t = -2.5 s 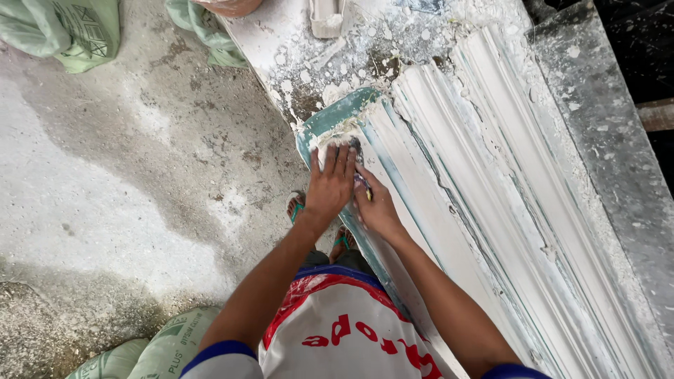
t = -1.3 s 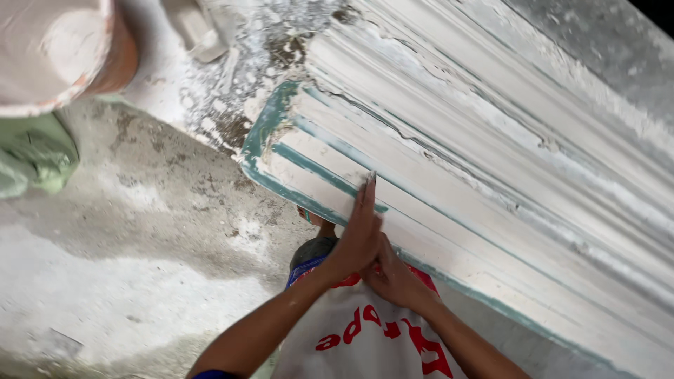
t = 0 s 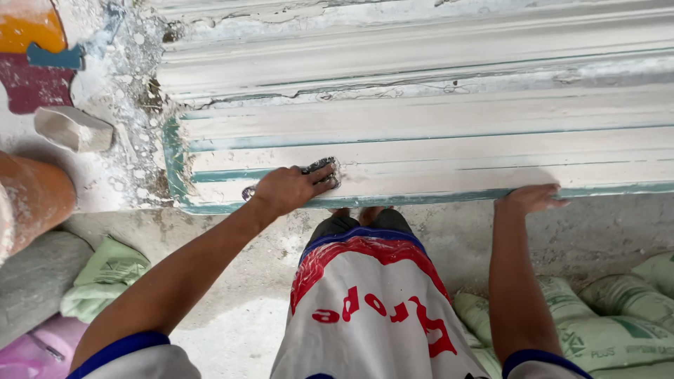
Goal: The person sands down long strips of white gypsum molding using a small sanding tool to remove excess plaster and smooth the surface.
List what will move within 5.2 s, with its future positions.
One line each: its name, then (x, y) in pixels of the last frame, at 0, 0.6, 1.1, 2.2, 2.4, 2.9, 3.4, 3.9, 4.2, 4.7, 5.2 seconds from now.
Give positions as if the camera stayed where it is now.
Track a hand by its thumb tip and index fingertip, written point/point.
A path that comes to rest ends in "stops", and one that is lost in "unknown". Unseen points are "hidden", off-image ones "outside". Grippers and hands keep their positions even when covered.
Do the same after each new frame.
metal scraper with purple and yellow handle: (307, 174) (317, 176) (393, 165) (371, 180) (500, 169) (437, 175) (665, 152) (555, 170) outside outside outside
left hand: (290, 192)/(333, 183) (311, 192)/(345, 185) (370, 183)/(411, 178) (361, 198)/(389, 194) (490, 185)/(510, 183) (434, 189)/(456, 186) (639, 170)/(655, 175) (548, 188)/(566, 184) outside (669, 181)/outside outside
right hand: (492, 203)/(542, 186) (497, 209)/(543, 200) (495, 205)/(545, 186) (516, 213)/(516, 189) (513, 204)/(507, 190) (643, 218)/(635, 216) outside (659, 181)/(639, 183) (661, 178)/(641, 184) (659, 180)/(633, 188) outside

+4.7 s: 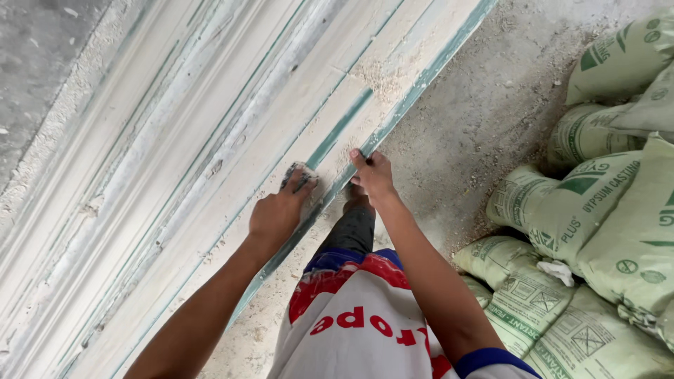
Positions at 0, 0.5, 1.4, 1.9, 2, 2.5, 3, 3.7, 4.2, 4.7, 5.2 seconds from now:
metal scraper with purple and yellow handle: (293, 184) (407, 23) (327, 129) (377, 82) (382, 85) (410, 34) (374, 65) outside (396, 46) (386, 58) outside
left hand: (289, 206)/(315, 181) (404, 58)/(424, 44) (331, 152)/(348, 131) (376, 107)/(398, 85) (382, 108)/(402, 80) (410, 64)/(428, 36) (384, 87)/(398, 63) (450, 2)/outside (402, 72)/(418, 50) (385, 77)/(412, 50) outside
right hand: (353, 151)/(358, 162) (393, 141)/(394, 135) outside outside outside outside outside outside outside outside outside

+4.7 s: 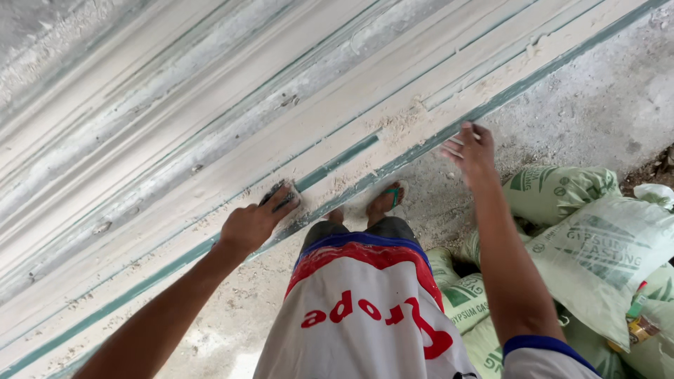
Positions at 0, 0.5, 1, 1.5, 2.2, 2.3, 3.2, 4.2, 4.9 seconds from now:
metal scraper with purple and yellow handle: (272, 200) (367, 137) (469, 75) (345, 158) (490, 53) (453, 79) outside outside outside
left hand: (265, 217)/(298, 199) (359, 156)/(387, 144) (457, 103)/(471, 86) (339, 176)/(369, 162) (485, 82)/(511, 65) (449, 111)/(477, 91) outside outside outside
right hand: (469, 123)/(472, 126) (486, 107)/(483, 115) (487, 108)/(483, 116) (483, 108)/(478, 117) (533, 115)/(527, 116) (561, 116)/(554, 119) outside outside outside

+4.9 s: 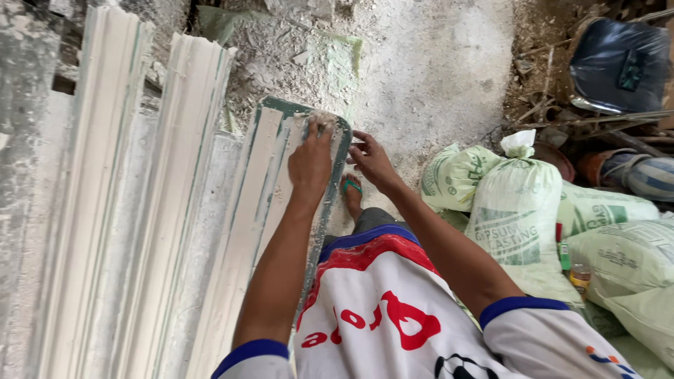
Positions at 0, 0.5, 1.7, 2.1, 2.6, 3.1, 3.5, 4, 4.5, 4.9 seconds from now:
metal scraper with purple and yellow handle: (317, 128) (316, 126) (282, 126) (248, 225) (275, 147) (291, 373) (309, 337) (311, 244) (295, 217) (285, 205)
left hand: (321, 152)/(329, 133) (321, 146)/(328, 124) (288, 152)/(295, 134) (252, 244)/(263, 216) (288, 167)/(285, 136) outside/(285, 362) (302, 345)/(288, 342) (319, 256)/(305, 258) (353, 289)/(357, 286) (350, 283)/(355, 278)
right hand: (349, 149)/(353, 134) (352, 155)/(353, 140) (323, 122)/(329, 110) (322, 123)/(328, 113) (315, 109)/(317, 99) (266, 252)/(250, 258) (307, 328)/(308, 326) (328, 228)/(301, 234) (309, 205)/(283, 209) (297, 191)/(271, 197)

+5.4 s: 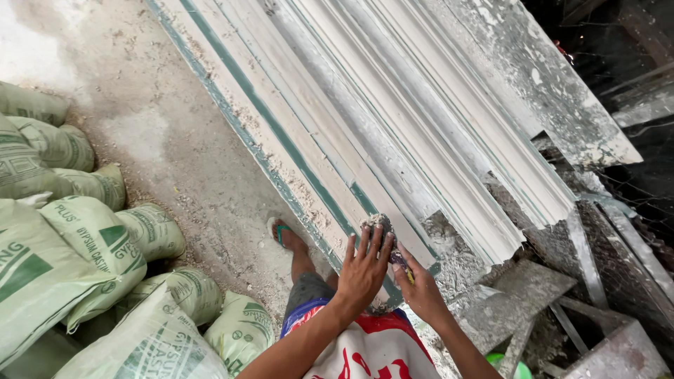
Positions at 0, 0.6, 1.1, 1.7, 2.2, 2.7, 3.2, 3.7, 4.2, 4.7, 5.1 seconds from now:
metal scraper with purple and yellow handle: (390, 246) (349, 173) (362, 196) (349, 181) (322, 152) (312, 150) (262, 75) outside outside outside outside
left hand: (384, 262)/(392, 234) (345, 178)/(350, 161) (355, 190)/(359, 175) (340, 171)/(343, 158) (312, 149)/(317, 132) (305, 140)/(312, 126) (262, 78)/(265, 61) outside outside outside outside
right hand: (395, 266)/(398, 240) (345, 190)/(351, 173) (359, 211)/(365, 195) (354, 201)/(357, 182) (317, 163)/(323, 148) (310, 159)/(317, 146) (257, 86)/(266, 73) outside (205, 14)/(221, 8) outside outside

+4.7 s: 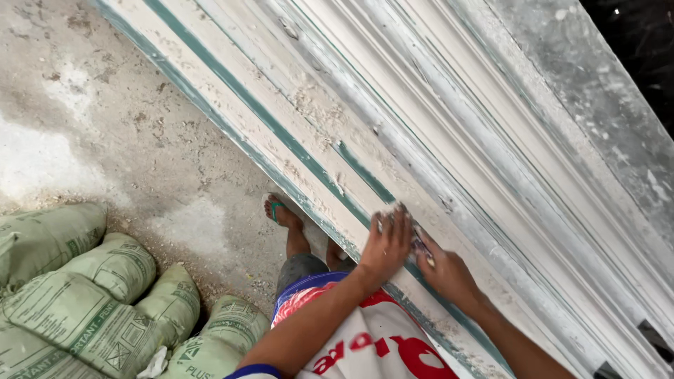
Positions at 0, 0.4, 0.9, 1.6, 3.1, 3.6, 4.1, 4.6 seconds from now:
metal scraper with purple and yellow handle: (414, 237) (342, 138) (299, 89) (274, 50) outside outside outside outside
left hand: (410, 230)/(407, 208) (338, 146)/(336, 121) (293, 95)/(292, 69) (272, 62)/(269, 35) outside outside outside outside
right hand: (415, 249)/(414, 225) (348, 160)/(346, 138) (302, 112)/(303, 93) (269, 70)/(277, 54) outside outside outside outside

